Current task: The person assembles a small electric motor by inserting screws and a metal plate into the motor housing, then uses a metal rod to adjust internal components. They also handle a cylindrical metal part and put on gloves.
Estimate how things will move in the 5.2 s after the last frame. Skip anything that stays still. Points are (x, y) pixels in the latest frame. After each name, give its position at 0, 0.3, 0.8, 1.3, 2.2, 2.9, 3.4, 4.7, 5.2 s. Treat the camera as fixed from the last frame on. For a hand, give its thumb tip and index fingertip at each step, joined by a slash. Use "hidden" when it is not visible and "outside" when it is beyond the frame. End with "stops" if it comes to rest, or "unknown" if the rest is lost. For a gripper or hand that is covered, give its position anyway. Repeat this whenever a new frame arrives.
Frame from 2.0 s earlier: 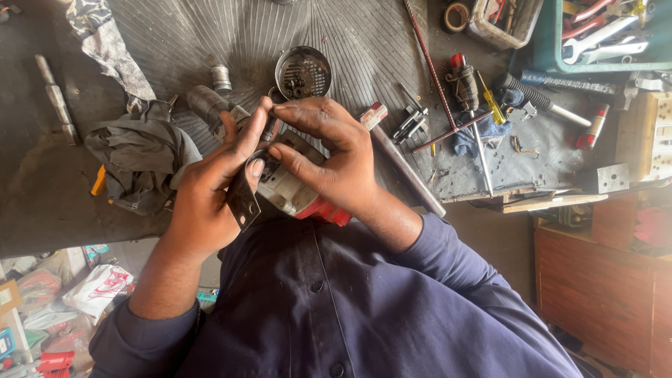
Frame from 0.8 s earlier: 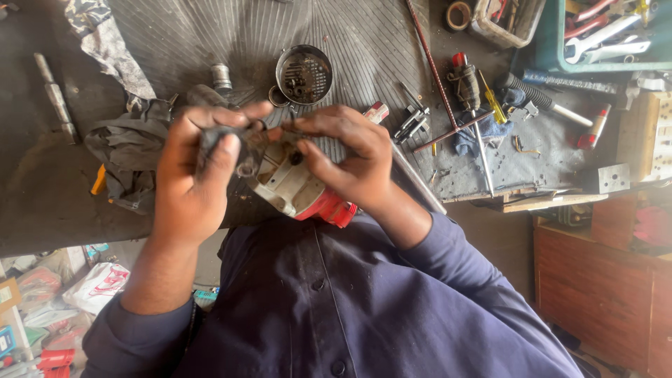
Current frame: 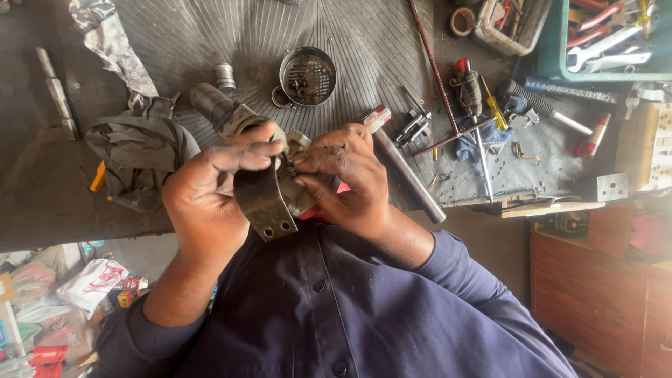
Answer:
red and grey power tool motor housing: (281, 163) (278, 153) (278, 154) (283, 154) (278, 160) (271, 168) (269, 168) (272, 153) (278, 152)
curved metal bracket with holes: (262, 200) (280, 208) (280, 219) (298, 217) (328, 212) (307, 221) (323, 222) (291, 195) (293, 188)
small dark bolt: (290, 164) (289, 165) (297, 176) (300, 178) hidden hidden hidden hidden hidden
left hand: (279, 172)/(262, 164) (286, 194)/(268, 171) (276, 206)/(265, 191) (283, 207)/(274, 199) (301, 215)/(292, 205) (282, 218)/(267, 213) (294, 225)/(279, 222) (268, 192)/(282, 154) (278, 185)/(284, 149)
right hand: (295, 181)/(302, 165) (295, 183)/(300, 166) (301, 190)/(308, 173) (305, 188)/(310, 179) (318, 198)/(331, 185) (307, 207)/(309, 182) (313, 210)/(314, 185) (303, 191)/(310, 170) (306, 190)/(314, 158)

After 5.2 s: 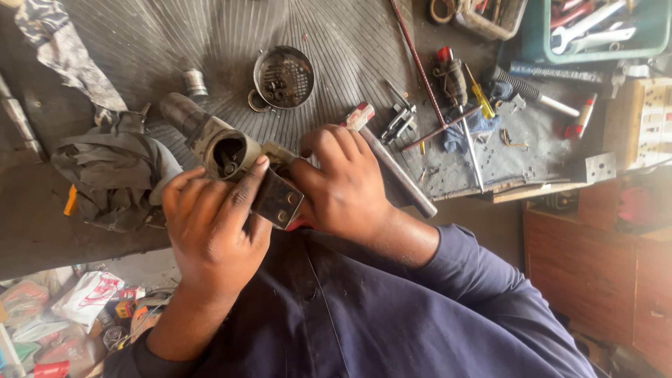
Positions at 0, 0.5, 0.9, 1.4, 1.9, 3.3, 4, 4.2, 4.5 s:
red and grey power tool motor housing: (257, 163) (261, 175) (251, 173) (249, 173) (232, 171) (232, 171) (276, 177) (272, 182) (264, 180)
curved metal bracket with holes: (277, 197) (269, 215) (270, 226) (274, 232) (253, 222) (254, 213) (245, 205) (257, 174) (271, 147)
left hand: (261, 196)/(263, 159) (263, 206)/(256, 170) (271, 231)/(257, 189) (242, 223)/(256, 188) (242, 191)/(241, 167) (243, 176)/(248, 156) (249, 215)/(260, 178) (269, 177)/(280, 129) (217, 134)/(209, 111)
right hand: (291, 197)/(297, 165) (310, 110)/(320, 100) (292, 94)/(284, 91) (272, 109)/(277, 87) (260, 193)/(269, 173) (288, 179)/(292, 163) (296, 217)/(312, 155) (282, 208)/(299, 143) (286, 143)/(299, 134)

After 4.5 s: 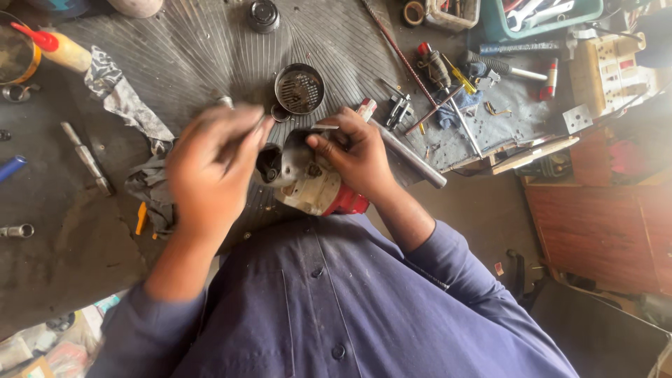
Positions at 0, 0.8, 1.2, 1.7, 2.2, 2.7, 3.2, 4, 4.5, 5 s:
red and grey power tool motor housing: (296, 176) (298, 168) (296, 167) (291, 169) (291, 168) (286, 170) (287, 169) (287, 167) stops
curved metal bracket with holes: (298, 147) (299, 140) (297, 148) (302, 161) (300, 170) (297, 173) (296, 170) (302, 165) (304, 163) (308, 166)
left hand: (266, 132)/(260, 113) (302, 184)/(299, 176) (300, 189)/(289, 185) (296, 191)/(286, 183) (293, 193)/(284, 187) (291, 196)/(284, 188) (291, 194)/(282, 189) (294, 191)/(284, 187) (295, 190)/(285, 185) (297, 196)/(283, 185)
right hand: (310, 141)/(319, 133) (308, 132)/(311, 121) (306, 133)/(299, 128) (314, 154)/(294, 137) (314, 148)/(290, 148) (315, 161)/(319, 133) (358, 190)/(328, 197) (324, 195)/(316, 185) (324, 192)/(321, 178) (319, 198)/(314, 187)

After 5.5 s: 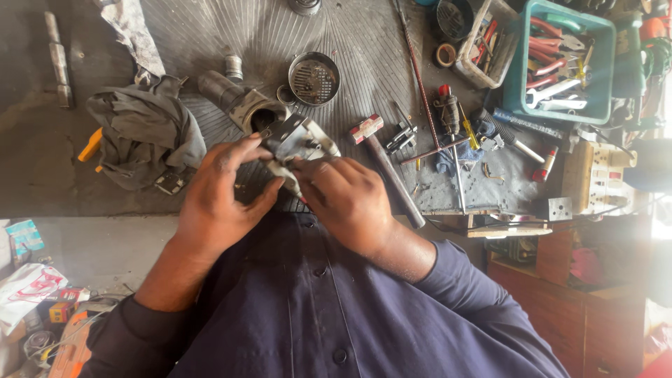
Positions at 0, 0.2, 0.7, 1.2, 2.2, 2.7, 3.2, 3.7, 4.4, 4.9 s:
red and grey power tool motor housing: (281, 136) (294, 128) (293, 131) (295, 135) (311, 140) (327, 142) (326, 141) (310, 142) (300, 146) (298, 143)
curved metal bracket with holes: (287, 134) (307, 118) (317, 127) (321, 136) (353, 129) (382, 111) (381, 115) (362, 132) (339, 146) (335, 147)
left hand: (281, 180)/(255, 134) (286, 175)/(269, 124) (291, 175)/(280, 119) (293, 176)/(283, 119) (302, 155)/(300, 112) (362, 126)/(382, 71) (353, 133)/(372, 84) (321, 150)/(352, 106) (303, 164)/(335, 117) (301, 163)/(333, 118)
right hand: (299, 183)/(303, 171) (311, 170)/(322, 168) (318, 162)/(322, 150) (328, 178)/(315, 158) (340, 171)/(329, 150) (360, 146)/(354, 133) (351, 149)/(351, 138) (334, 148)/(340, 149) (312, 172)/(324, 155) (308, 170)/(319, 165)

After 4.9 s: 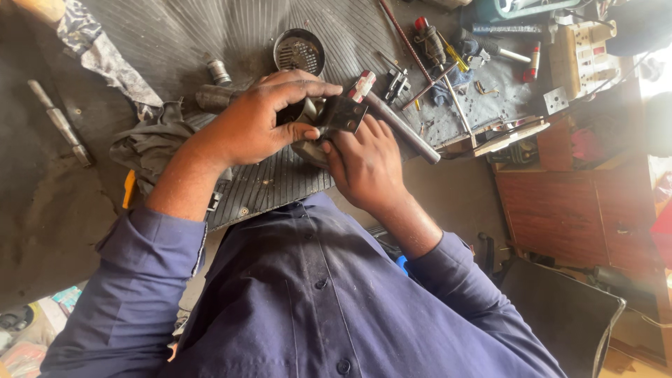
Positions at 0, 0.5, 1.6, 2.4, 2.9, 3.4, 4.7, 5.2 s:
red and grey power tool motor housing: (307, 124) (306, 125) (315, 135) (284, 123) (281, 140) stops
curved metal bracket with holes: (341, 116) (339, 116) (322, 100) (333, 123) (346, 128) stops
long red T-handle wrench: (404, 40) (404, 40) (404, 40) (404, 40) (410, 26) (382, 175) (374, 181) (376, 174)
left hand: (321, 141)/(336, 89) (320, 143)/(333, 90) (316, 117)/(329, 79) (300, 201)/(263, 138) (379, 193)/(375, 178) (368, 164)/(353, 142) (359, 158)/(359, 148) (401, 183)/(405, 183)
right hand: (327, 145)/(335, 137) (325, 141)/(331, 137) (320, 174)/(347, 138) (397, 118)/(405, 120) (449, 80)/(446, 73) (433, 212)/(430, 200) (421, 230)/(421, 209) (430, 222)/(437, 207)

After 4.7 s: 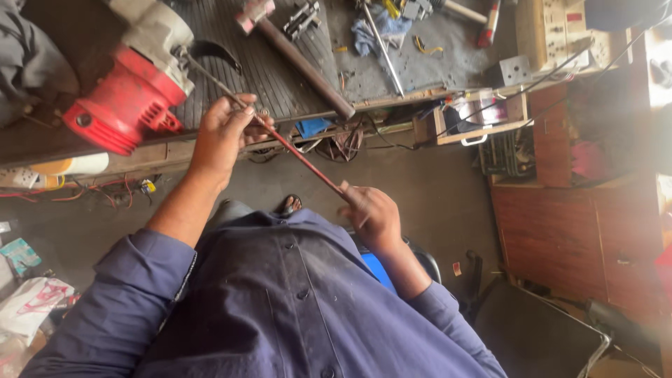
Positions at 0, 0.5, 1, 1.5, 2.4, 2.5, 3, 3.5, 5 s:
long red T-handle wrench: (275, 134) (286, 129) stops
left hand: (256, 104)/(262, 96) (316, 146)/(323, 148) (315, 143)/(322, 147) (311, 143)/(318, 147) (310, 136)/(316, 140) (310, 136)/(316, 141) (308, 133)/(315, 138) (305, 130)/(312, 137) (296, 128)/(306, 137)
right hand: (340, 207)/(342, 182) (356, 201)/(367, 185) (360, 194)/(361, 193) (362, 196)/(365, 188) (364, 199)/(374, 180) (365, 194)/(364, 185) (361, 196)/(368, 184) (356, 203)/(366, 180) (356, 203)/(365, 185)

